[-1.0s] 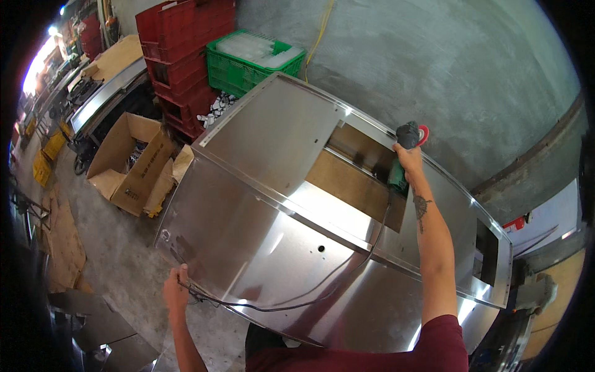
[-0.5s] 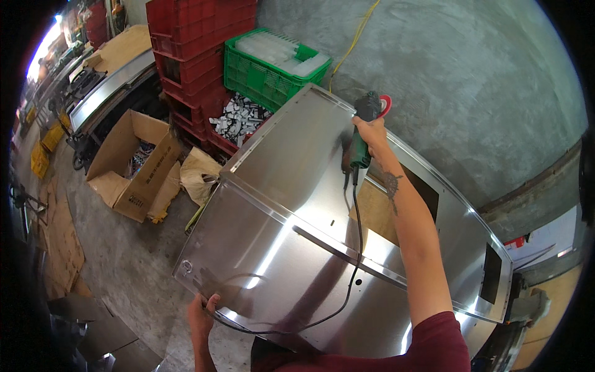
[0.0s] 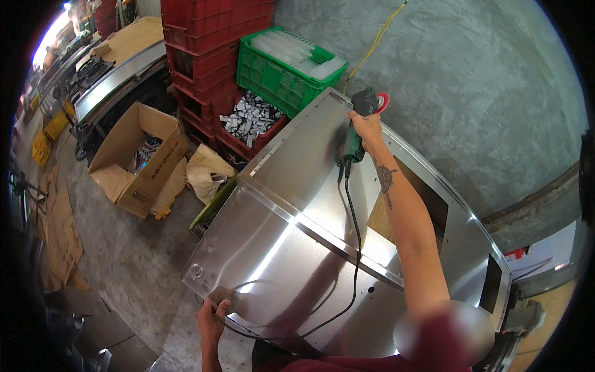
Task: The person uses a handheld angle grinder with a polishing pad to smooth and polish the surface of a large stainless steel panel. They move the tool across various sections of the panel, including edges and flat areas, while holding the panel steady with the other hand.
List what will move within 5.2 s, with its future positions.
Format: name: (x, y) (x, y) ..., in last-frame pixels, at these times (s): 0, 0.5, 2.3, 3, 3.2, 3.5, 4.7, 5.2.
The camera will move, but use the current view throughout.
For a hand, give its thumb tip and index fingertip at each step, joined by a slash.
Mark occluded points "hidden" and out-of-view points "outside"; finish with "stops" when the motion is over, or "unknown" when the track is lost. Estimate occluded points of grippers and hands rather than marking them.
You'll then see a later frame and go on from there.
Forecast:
green and black angle grinder with red pad: (360, 125) (363, 137) (454, 317) outside outside outside (448, 346) (468, 306)
black power cord: (342, 312) (345, 319) (339, 369) outside outside outside outside outside
left hand: (227, 302)/(215, 313) (228, 303)/(217, 312) (241, 365)/(243, 352) outside outside outside outside outside
right hand: (348, 115)/(366, 118) (352, 127)/(364, 128) (458, 312)/(455, 305) outside/(374, 370) outside outside (449, 346)/(454, 338) (465, 306)/(473, 299)

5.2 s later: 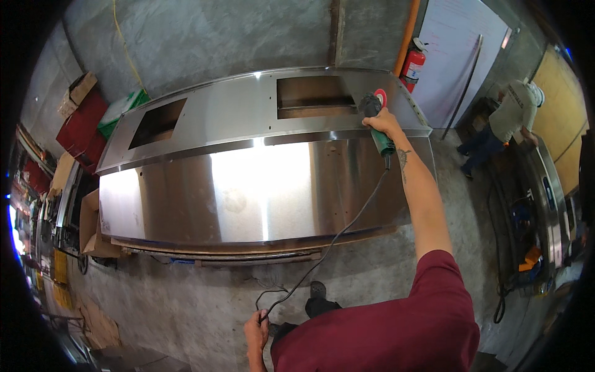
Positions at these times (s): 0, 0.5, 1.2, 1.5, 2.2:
green and black angle grinder with red pad: (377, 122) (375, 117) (297, 319) (303, 311) (343, 224)
black power cord: (321, 258) (338, 261) (285, 329) (277, 333) (298, 295)
left hand: (264, 313)/(263, 315) (285, 323)/(283, 321) (329, 350)/(306, 342) (317, 339)/(322, 337) (263, 316)/(262, 322)
right hand: (363, 123)/(381, 113) (361, 115)/(378, 108) (284, 325)/(295, 317) (301, 316)/(302, 320) (334, 227)/(343, 228)

